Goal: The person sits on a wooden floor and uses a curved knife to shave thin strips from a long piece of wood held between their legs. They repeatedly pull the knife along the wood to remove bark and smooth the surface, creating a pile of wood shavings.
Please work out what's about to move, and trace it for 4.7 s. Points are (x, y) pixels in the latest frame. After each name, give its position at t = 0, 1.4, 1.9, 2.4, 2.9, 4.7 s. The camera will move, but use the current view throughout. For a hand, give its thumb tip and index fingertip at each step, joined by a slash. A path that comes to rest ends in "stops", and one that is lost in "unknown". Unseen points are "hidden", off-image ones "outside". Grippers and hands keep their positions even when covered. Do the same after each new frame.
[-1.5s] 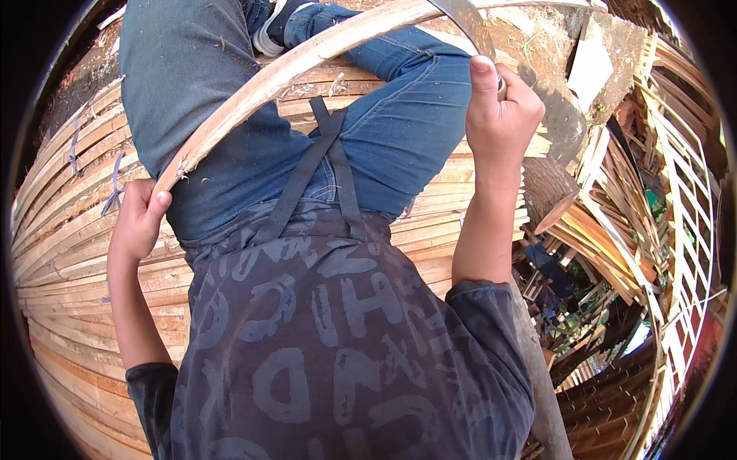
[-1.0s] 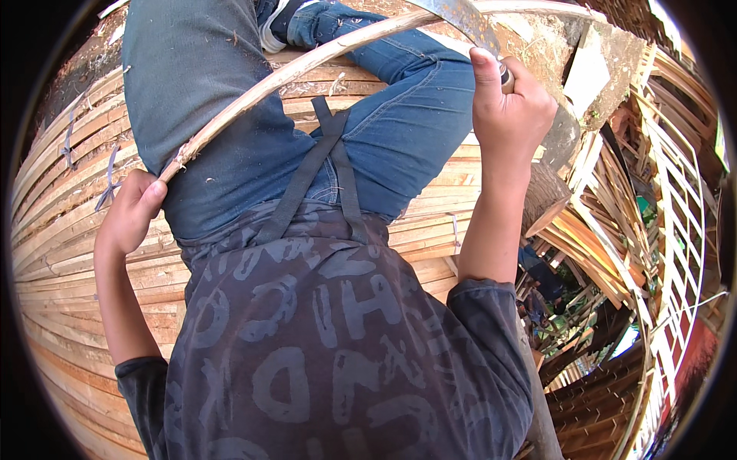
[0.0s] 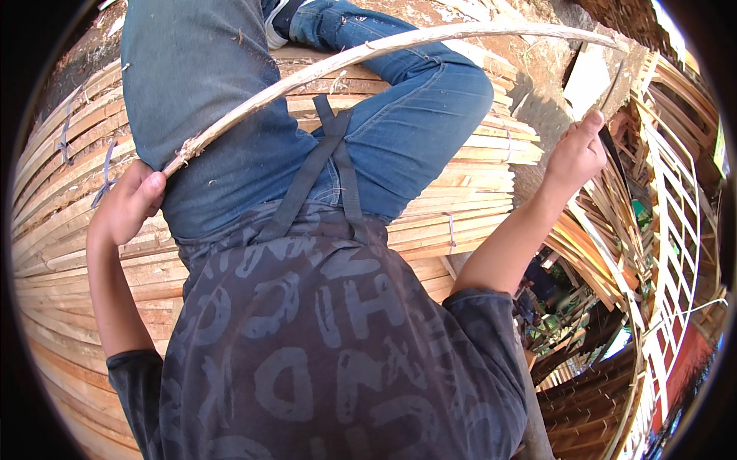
curved knife: (610, 90) (486, 54) (528, 43) (603, 115) (536, 38) (568, 54)
left hand: (158, 174)/(149, 198) (173, 187)/(142, 208) (179, 178)/(150, 210) (167, 183)/(147, 205) (173, 176)/(144, 210) (155, 173)/(140, 201)
right hand: (592, 108)/(565, 133) (483, 78)/(509, 104) (518, 64)/(539, 88) (593, 135)/(568, 162) (523, 57)/(541, 81) (558, 75)/(564, 96)

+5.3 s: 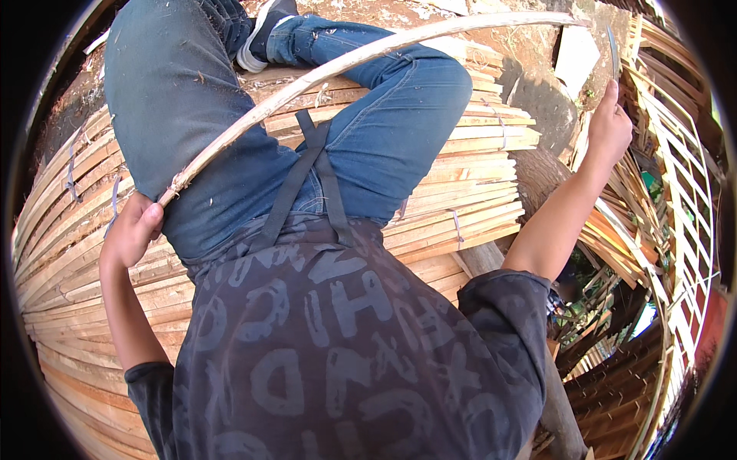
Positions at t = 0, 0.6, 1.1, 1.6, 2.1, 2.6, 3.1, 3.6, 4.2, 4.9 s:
long wooden slat: (317, 76) (311, 70) (308, 68) (321, 69) (311, 57) (295, 57) (293, 57) (299, 56) (304, 68) (295, 103)
curved knife: (614, 60) (550, 31) (545, 16) (590, 40) (409, 6) outside outside outside (562, 15) (519, 70)
left hand: (158, 201)/(150, 231) (161, 194)/(157, 210) (161, 184)/(151, 223) (156, 183)/(163, 211) (155, 181)/(153, 223) (157, 173)/(157, 220) (156, 173)/(157, 216) (155, 176)/(154, 219) (155, 181)/(151, 221) (187, 205)/(161, 234)
right hand: (607, 77)/(595, 106) (544, 52)/(549, 80) (536, 35)/(549, 54) (576, 57)/(560, 85) (423, 30)/(443, 67) (476, 8)/(503, 37) (507, 9)/(516, 45) (507, 12)/(513, 48) (546, 21)/(546, 52) (502, 82)/(465, 106)

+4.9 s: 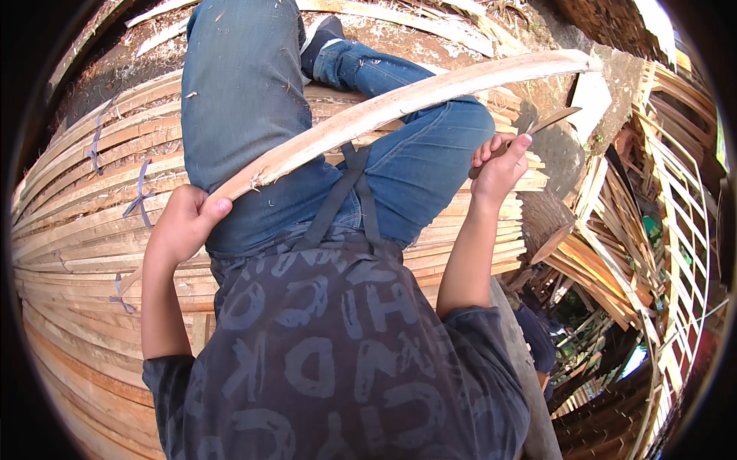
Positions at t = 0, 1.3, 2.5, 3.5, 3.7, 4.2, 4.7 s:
long wooden slat: (346, 125) (327, 124) (328, 120) (321, 121) (327, 122) (327, 116) (327, 114)
curved knife: (541, 123) (423, 102) (503, 93) (407, 106) (515, 77) (526, 89) (480, 112)
left hand: (230, 201)/(195, 224) (250, 203)/(203, 226) (250, 200)/(201, 221) (252, 199)/(203, 224) (254, 198)/(202, 222) (247, 197)/(199, 221) (245, 197)/(196, 221)
right hand: (526, 133)/(491, 150) (426, 126)/(450, 147) (493, 115)/(497, 146) (426, 120)/(452, 136) (498, 100)/(499, 128) (522, 109)/(517, 141) (468, 131)/(469, 162)

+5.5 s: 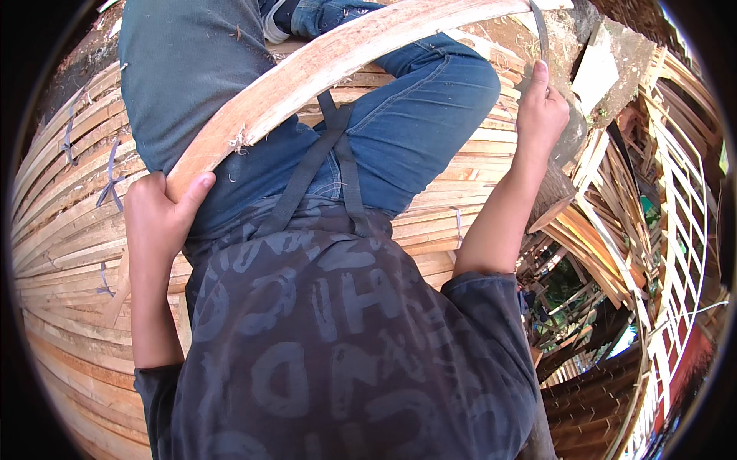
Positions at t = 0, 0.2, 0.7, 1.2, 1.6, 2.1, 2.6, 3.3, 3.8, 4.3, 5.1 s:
long wooden slat: (302, 76) (294, 75) (285, 76) (284, 69) (296, 66) (289, 71) (294, 71) (298, 72) (300, 71) (302, 76) (294, 69)
curved knife: (541, 40) (442, 47) (409, 49) (444, 30) (518, 31) (392, 48) (556, 69) (565, 47) (458, 38) (471, 50) (489, 29)
right hand: (529, 59)/(523, 97) (452, 69)/(469, 101) (425, 67)/(456, 95) (425, 56)/(454, 90) (504, 54)/(503, 91) (404, 72)/(439, 96) (535, 88)/(511, 118) (558, 69)/(546, 105) (457, 58)/(488, 86) (462, 73)/(479, 108) (479, 48)/(510, 69)

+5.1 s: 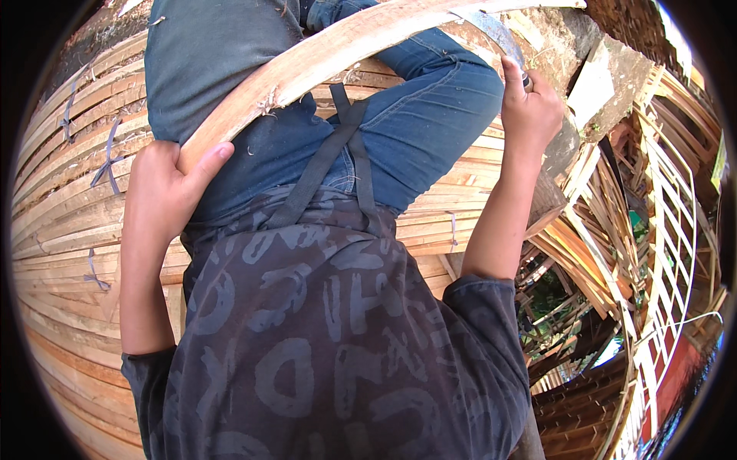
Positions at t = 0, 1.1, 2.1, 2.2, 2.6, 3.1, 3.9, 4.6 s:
long wooden slat: (319, 58) (323, 66) (310, 62) (310, 59) (308, 56) (310, 54) (317, 37) (331, 37)
curved knife: (504, 40) (530, 85) (513, 44) (518, 42) (512, 37) (563, 79) (632, 101) (593, 26)
left hand: (226, 148)/(170, 184) (208, 161)/(158, 177) (201, 163)/(165, 169) (198, 157)/(161, 173) (199, 147)/(162, 170) (191, 140)/(152, 169) (190, 137)/(150, 169) (194, 131)/(152, 165)
right hand: (495, 57)/(519, 79) (515, 100)/(486, 123) (500, 63)/(513, 90) (491, 61)/(505, 90) (511, 51)/(522, 75) (552, 96)/(533, 122) (618, 109)/(595, 130) (580, 46)/(574, 76)

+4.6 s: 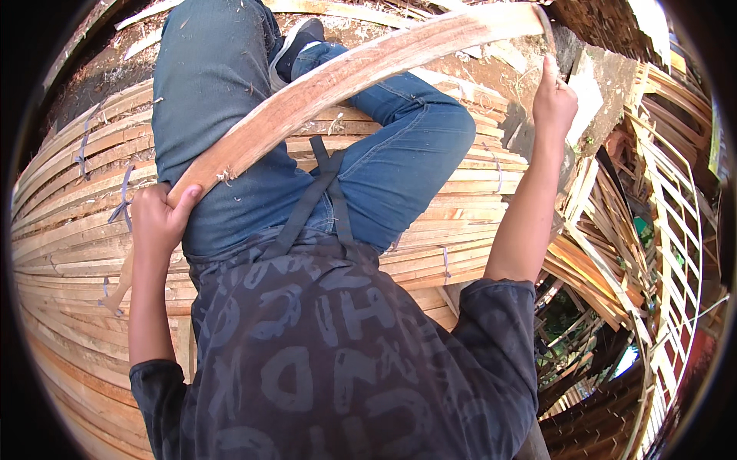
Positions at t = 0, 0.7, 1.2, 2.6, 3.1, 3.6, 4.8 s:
long wooden slat: (305, 99) (310, 99) (311, 101) (298, 94) (266, 110) (273, 128) (275, 133)
curved knife: (549, 39) (448, 72) (500, 66) (414, 102) (416, 98) (480, 125) (347, 111)
left hand: (198, 187)/(165, 213) (207, 182)/(172, 210) (213, 178)/(177, 205) (207, 207)/(169, 210) (195, 211)/(158, 233) (188, 216)/(170, 227) (202, 210)/(179, 222)
right hand: (538, 63)/(540, 95) (448, 87)/(471, 107) (498, 87)/(511, 104) (418, 120)/(427, 143) (418, 118)/(429, 140) (470, 138)/(445, 155) (349, 139)/(388, 159)

